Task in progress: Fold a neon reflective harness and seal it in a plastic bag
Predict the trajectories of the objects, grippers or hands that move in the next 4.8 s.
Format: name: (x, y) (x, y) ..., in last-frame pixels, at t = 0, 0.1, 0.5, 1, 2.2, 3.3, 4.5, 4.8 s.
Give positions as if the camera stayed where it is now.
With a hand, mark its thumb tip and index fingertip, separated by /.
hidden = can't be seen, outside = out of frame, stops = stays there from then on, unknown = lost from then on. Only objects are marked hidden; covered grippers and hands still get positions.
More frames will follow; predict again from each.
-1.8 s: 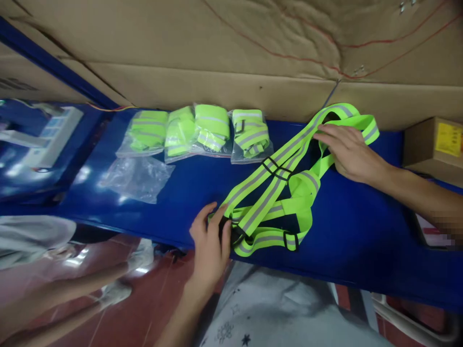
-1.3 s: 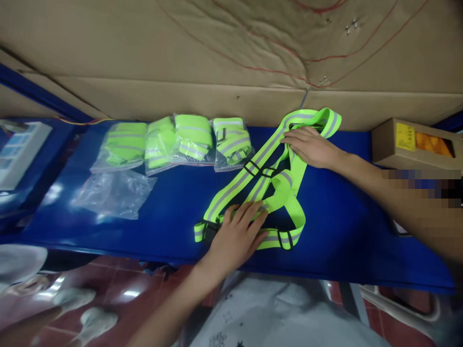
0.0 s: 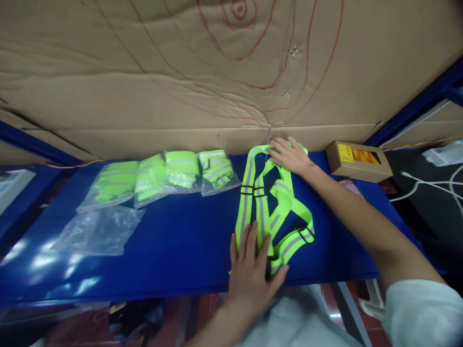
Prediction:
neon green reflective harness: (275, 204) (288, 206) (291, 211) (295, 229) (284, 224) (279, 224) (284, 221) (292, 224)
left hand: (281, 266)/(273, 235) (296, 274)/(285, 237) (297, 300)/(302, 261) (287, 206)/(290, 195) (257, 147)/(256, 151) unknown
right hand: (271, 158)/(266, 152) (277, 154)/(271, 146) (319, 196)/(305, 187) (287, 178)/(284, 165) (289, 149)/(289, 141) (263, 173)/(263, 159) (278, 149)/(279, 139) (314, 113)/(288, 137)

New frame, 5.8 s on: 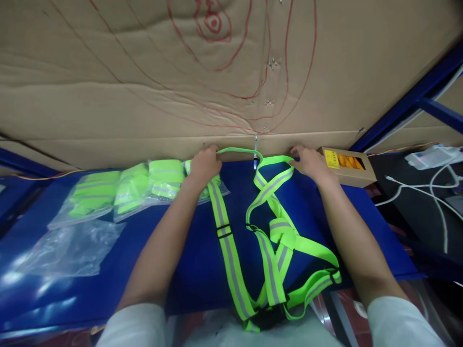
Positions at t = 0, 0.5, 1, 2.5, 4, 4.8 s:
neon green reflective harness: (271, 234) (271, 234) (280, 228) (277, 229) (271, 227) (265, 222)
left hand: (218, 160)/(220, 155) (214, 158)/(216, 154) (217, 159)/(213, 154) (281, 219)/(288, 210) (263, 204)/(259, 203) (246, 201)/(252, 194)
right hand: (290, 162)/(290, 156) (272, 203)/(249, 203) (305, 181)/(288, 185) (315, 201)/(312, 203) (284, 214)/(279, 207) (277, 219)/(257, 213)

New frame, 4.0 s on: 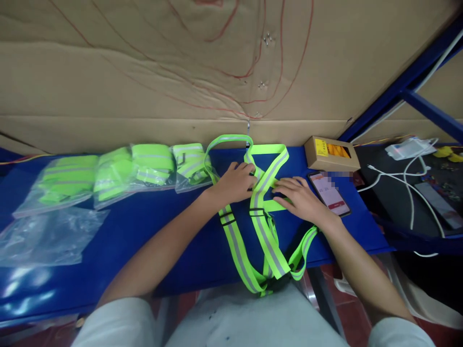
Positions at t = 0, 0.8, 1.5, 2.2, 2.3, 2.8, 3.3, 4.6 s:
neon green reflective harness: (262, 210) (256, 206) (256, 207) (258, 201) (257, 200) (256, 201) (258, 201) (253, 198)
left hand: (254, 189)/(250, 188) (238, 186)/(244, 180) (260, 272)/(269, 242) (252, 260)/(266, 249) (254, 259)/(266, 248) (251, 257)/(260, 248) (262, 267)/(259, 247) (242, 277)/(249, 265)
right hand: (275, 198)/(270, 192) (268, 202)/(249, 197) (271, 256)/(261, 233) (282, 249)/(268, 246) (289, 250)/(274, 250) (284, 246)/(272, 242) (293, 248)/(283, 250) (267, 279)/(257, 257)

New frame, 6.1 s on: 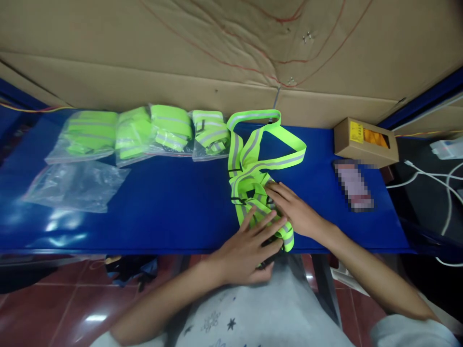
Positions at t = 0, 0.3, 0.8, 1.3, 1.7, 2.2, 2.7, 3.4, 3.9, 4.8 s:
neon green reflective harness: (260, 180) (260, 183) (260, 184) (260, 186) (261, 185) (261, 183) (260, 191) (261, 191) (260, 187) (261, 178)
left hand: (273, 264)/(281, 245) (272, 268)/(288, 244) (272, 272)/(294, 240) (271, 274)/(295, 244) (277, 275)/(297, 242) (278, 273)/(291, 229) (278, 291)/(288, 247) (278, 293)/(289, 256) (281, 276)/(296, 241) (284, 229)/(296, 224)
right hand: (276, 205)/(260, 190) (279, 177)/(271, 156) (268, 188)/(245, 180) (271, 150)/(262, 149) (281, 165)/(259, 153) (269, 179)/(253, 169) (266, 179)/(250, 169) (243, 132)/(240, 129) (289, 259)/(274, 248) (276, 250)/(266, 241)

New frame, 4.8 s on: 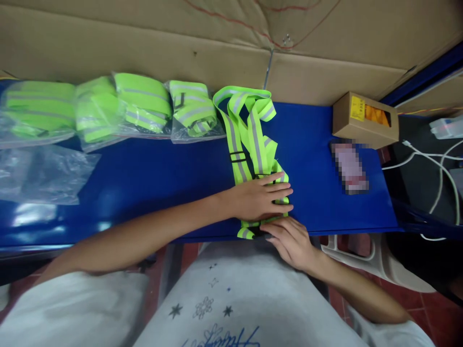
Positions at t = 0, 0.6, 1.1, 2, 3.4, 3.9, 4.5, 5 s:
neon green reflective harness: (253, 162) (252, 157) (253, 159) (250, 156) (249, 179) (245, 176) (248, 178) (244, 171)
left hand: (278, 214)/(290, 209) (272, 197)/(287, 188) (277, 192)/(286, 183) (274, 190)/(287, 186) (269, 163)/(282, 156) (269, 160)/(281, 153) (272, 157)/(272, 152) (274, 154)/(271, 154)
right hand: (269, 236)/(259, 228) (265, 218)/(254, 202) (255, 242)/(248, 217) (258, 214)/(245, 200) (251, 227)/(246, 223) (248, 216)/(239, 212) (247, 232)/(238, 219) (238, 197)/(227, 194)

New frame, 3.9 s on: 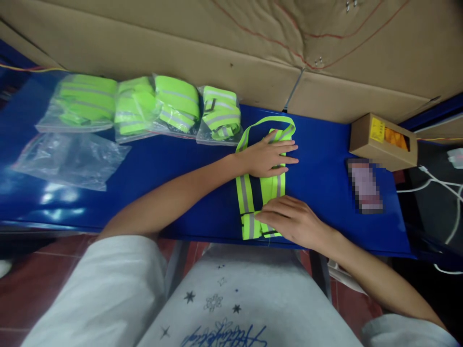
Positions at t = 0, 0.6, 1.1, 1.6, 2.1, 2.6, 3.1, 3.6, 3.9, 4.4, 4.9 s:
neon green reflective harness: (263, 183) (265, 185) (262, 178) (266, 173) (270, 190) (270, 185) (270, 185) (270, 188) (271, 185) (271, 181) (267, 195)
left hand: (287, 170)/(299, 164) (291, 167)/(290, 162) (292, 165)/(288, 164) (292, 164)/(290, 163) (295, 171)/(289, 168) (291, 167)/(282, 166) (289, 163)/(282, 162) (289, 173)/(286, 173) (286, 166)/(293, 169) (266, 160)/(271, 159) (263, 176)/(270, 174)
right hand: (265, 223)/(255, 217) (262, 239)/(253, 224) (256, 202)/(245, 198) (256, 209)/(251, 189) (257, 220)/(257, 213) (255, 198)/(256, 192) (256, 211)/(254, 191) (263, 207)/(262, 194) (265, 190)/(270, 190) (262, 180)/(269, 176) (264, 211)/(262, 188)

